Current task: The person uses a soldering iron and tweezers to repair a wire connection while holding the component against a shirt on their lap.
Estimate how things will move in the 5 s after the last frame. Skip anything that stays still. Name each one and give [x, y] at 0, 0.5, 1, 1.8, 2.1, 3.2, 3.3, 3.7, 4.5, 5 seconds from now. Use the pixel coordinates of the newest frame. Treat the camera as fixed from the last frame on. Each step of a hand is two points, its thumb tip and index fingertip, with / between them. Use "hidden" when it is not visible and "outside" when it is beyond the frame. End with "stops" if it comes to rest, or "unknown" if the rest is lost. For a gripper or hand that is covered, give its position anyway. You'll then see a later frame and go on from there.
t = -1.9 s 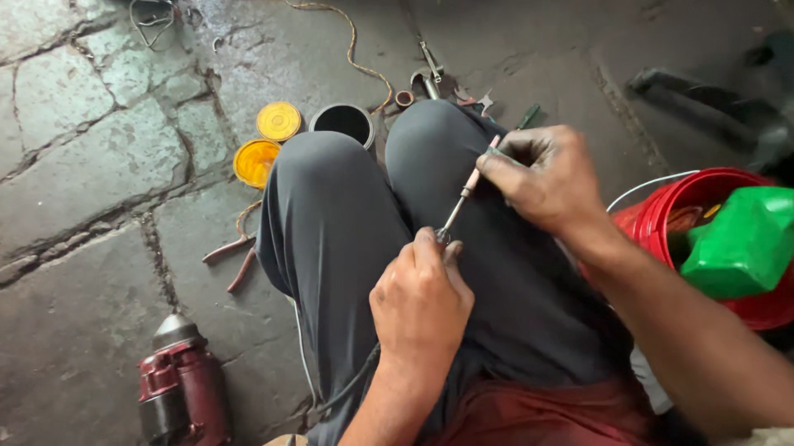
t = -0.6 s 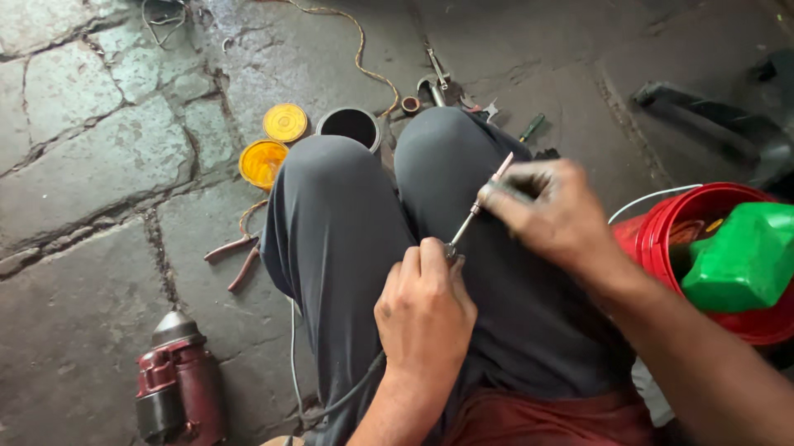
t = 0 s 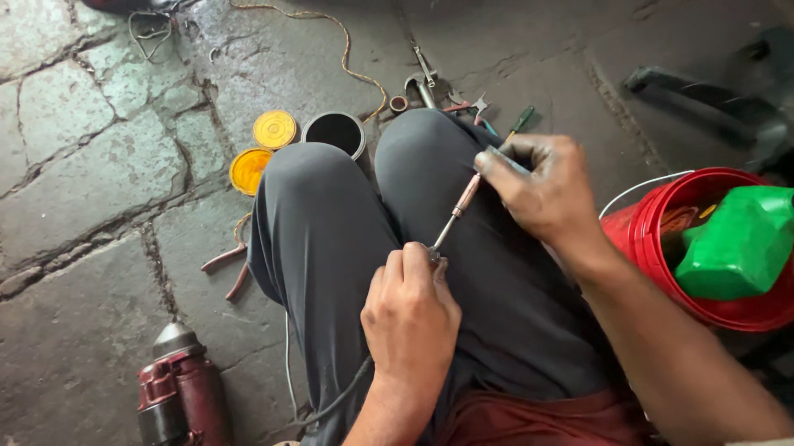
red-handled soldering iron: [440, 239] [438, 239] [439, 240] [425, 218] [417, 204] [410, 197] [413, 197] [412, 207] stops
small dark piece of sandpaper: [509, 161] [490, 195] [499, 197] [527, 133] [475, 159] [442, 133] [438, 128] [431, 118] [428, 119] [424, 119]
left hand: [438, 265]/[426, 269] [436, 262]/[426, 267] [435, 263]/[426, 268] [429, 242]/[410, 238] [419, 227]/[400, 209] [409, 208]/[395, 206] [412, 208]/[396, 206] [414, 223]/[394, 215] [420, 229]/[392, 215] [417, 226]/[389, 209]
right hand: [480, 162]/[483, 180] [473, 184]/[475, 190] [477, 180]/[482, 187] [524, 143]/[523, 139] [477, 150]/[487, 142] [442, 131]/[446, 121] [436, 130]/[444, 119] [424, 117]/[432, 115] [426, 113]/[433, 115] [422, 114]/[426, 113]

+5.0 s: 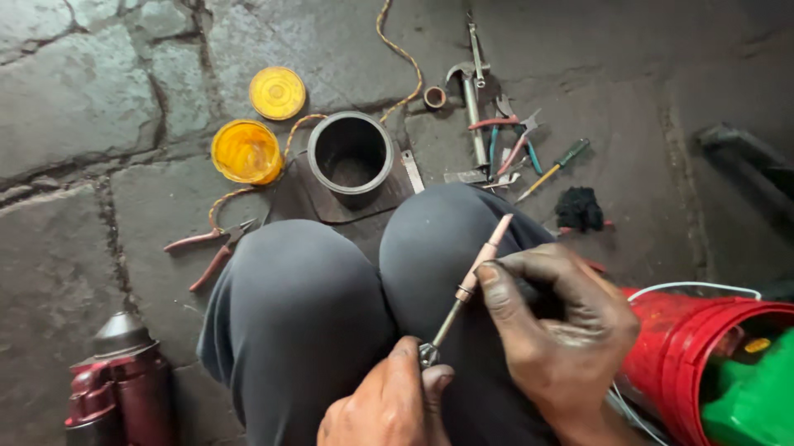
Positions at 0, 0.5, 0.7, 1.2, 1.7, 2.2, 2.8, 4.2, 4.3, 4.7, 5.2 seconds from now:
red-handled soldering iron: [439, 338] [442, 338] [443, 340] [444, 340] [457, 341] [440, 377] outside outside outside outside outside
small dark piece of sandpaper: [499, 265] [492, 279] [494, 284] [505, 268] [545, 267] [547, 295] [577, 391] [577, 349] [598, 360] [516, 390] [617, 401]
left hand: [443, 375]/[409, 332] [446, 377]/[414, 337] [447, 379]/[414, 341] [453, 370]/[424, 342] [464, 375]/[433, 348] [446, 412]/[413, 385] outside outside outside outside outside
right hand: [497, 257]/[504, 257] [490, 274]/[501, 276] [496, 269]/[503, 271] [510, 255]/[521, 259] [531, 251]/[547, 254] [533, 282]/[546, 283] [548, 379]/[562, 381] [587, 334]/[585, 332] [634, 339]/[621, 337] [614, 409]/[612, 397] [634, 402]/[624, 394]

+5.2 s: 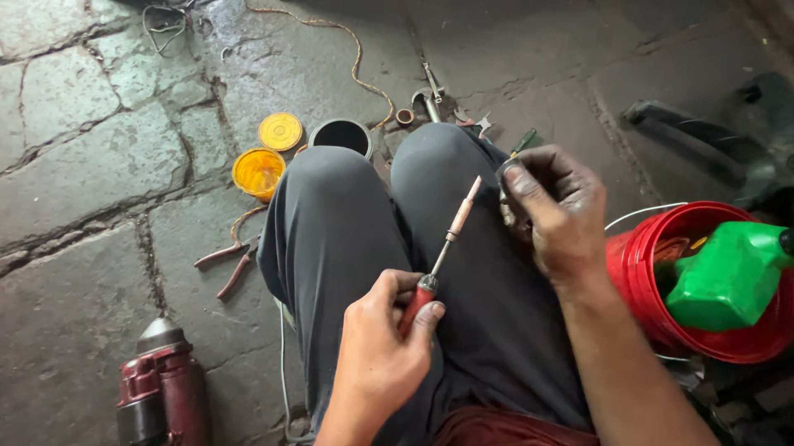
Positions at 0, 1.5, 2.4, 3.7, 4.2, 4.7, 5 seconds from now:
red-handled soldering iron: [435, 268] [426, 262] [430, 265] hidden hidden [265, 285] [324, 275]
small dark piece of sandpaper: [510, 173] [475, 172] [486, 180] outside [737, 325] [653, 350] [640, 331]
left hand: [437, 306]/[424, 285] [423, 297]/[422, 291] [427, 300]/[421, 283] unknown
right hand: [517, 167]/[514, 169] [464, 179]/[466, 183] [484, 162]/[484, 177] outside [614, 382]/[618, 377] [650, 367]/[653, 344] [618, 390]/[627, 378]

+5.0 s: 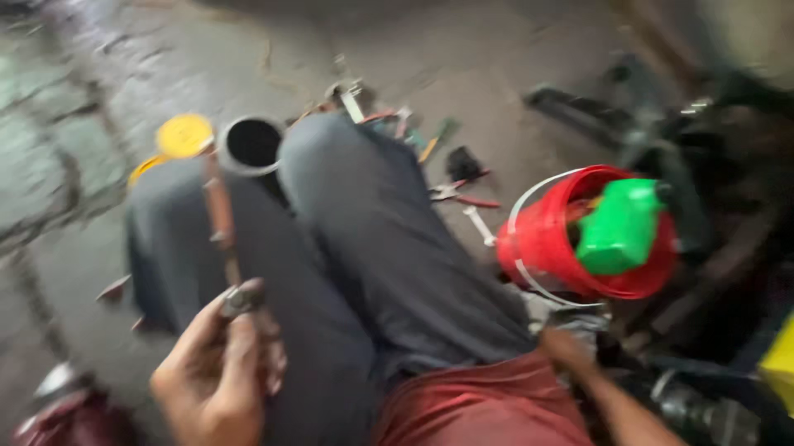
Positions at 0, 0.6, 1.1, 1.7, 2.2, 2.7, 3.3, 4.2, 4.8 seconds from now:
red-handled soldering iron: [234, 275] [148, 287] [80, 309] [333, 246] [383, 293] [383, 295] [361, 259] [357, 240] [344, 210]
small dark piece of sandpaper: [550, 276] [514, 234] [461, 175] [433, 375] [448, 94] hidden hidden [445, 242] [451, 312]
gray shirt with black sleeves: [564, 325] [698, 159] [311, 193] [347, 238] [344, 233] [332, 221] [316, 230] stops
left hand: [243, 317]/[250, 288] [163, 331]/[190, 291] [187, 314]/[150, 306] [342, 270]/[322, 270] [394, 321]/[363, 321] [387, 319]/[365, 316] [370, 290]/[369, 287] [351, 269]/[361, 280] [350, 233]/[357, 247]
right hand: [542, 332]/[548, 320] [594, 174]/[609, 106] [436, 188]/[430, 161] [424, 368]/[414, 362] [416, 104]/[411, 92] [313, 402]/[230, 425] [336, 61]/[343, 47] [429, 249]/[421, 216] [450, 313]/[428, 274]

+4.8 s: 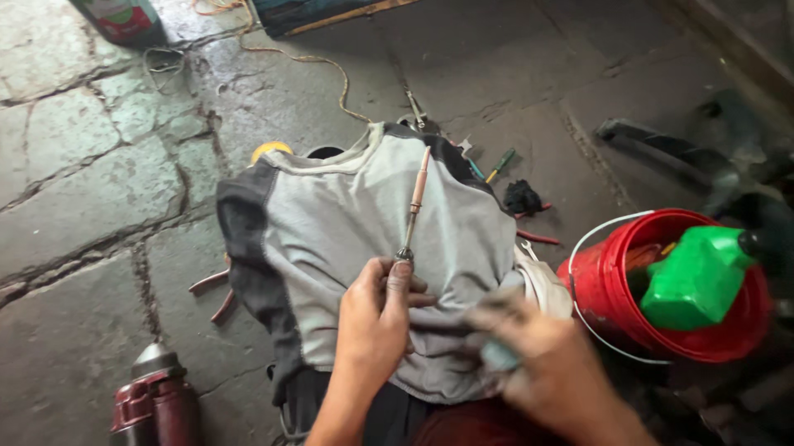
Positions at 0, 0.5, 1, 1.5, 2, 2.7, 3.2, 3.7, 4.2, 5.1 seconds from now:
red-handled soldering iron: [407, 242] [411, 246] [406, 253] [413, 253] [426, 275] [423, 291] stops
small dark piece of sandpaper: [498, 352] [505, 169] [502, 167] [492, 170] [480, 210] [454, 214] [448, 237] [444, 235] [436, 209] [441, 215]
gray shirt with black sleeves: [382, 258] [380, 258] [373, 262] [362, 259] stops
left hand: [410, 263]/[415, 276] [407, 267]/[409, 278] [403, 276]/[402, 284] [412, 283]/[405, 281] [424, 317]/[411, 302] [427, 330]/[411, 310] [431, 331]/[429, 341] [426, 326]/[431, 349] [431, 328]/[427, 340] [428, 329]/[424, 339]
right hand: [497, 352]/[478, 311] [466, 172]/[471, 172] [467, 171]/[467, 157] [478, 168]/[483, 148] [476, 210]/[470, 192] [453, 212]/[448, 221] [435, 244]/[438, 253] [428, 232]/[430, 239] [428, 211]/[436, 216] [424, 216]/[440, 213]

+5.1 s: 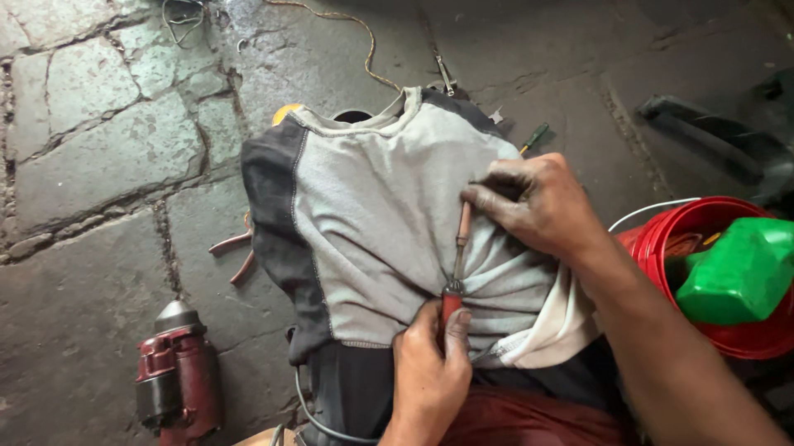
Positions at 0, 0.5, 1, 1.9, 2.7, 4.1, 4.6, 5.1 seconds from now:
left hand: [461, 308]/[455, 318] [450, 304]/[465, 319] [439, 305]/[463, 315] [459, 302]/[468, 318] [476, 309]/[464, 311] [473, 310]/[465, 309] [473, 312]/[466, 312] [470, 285]/[447, 265]

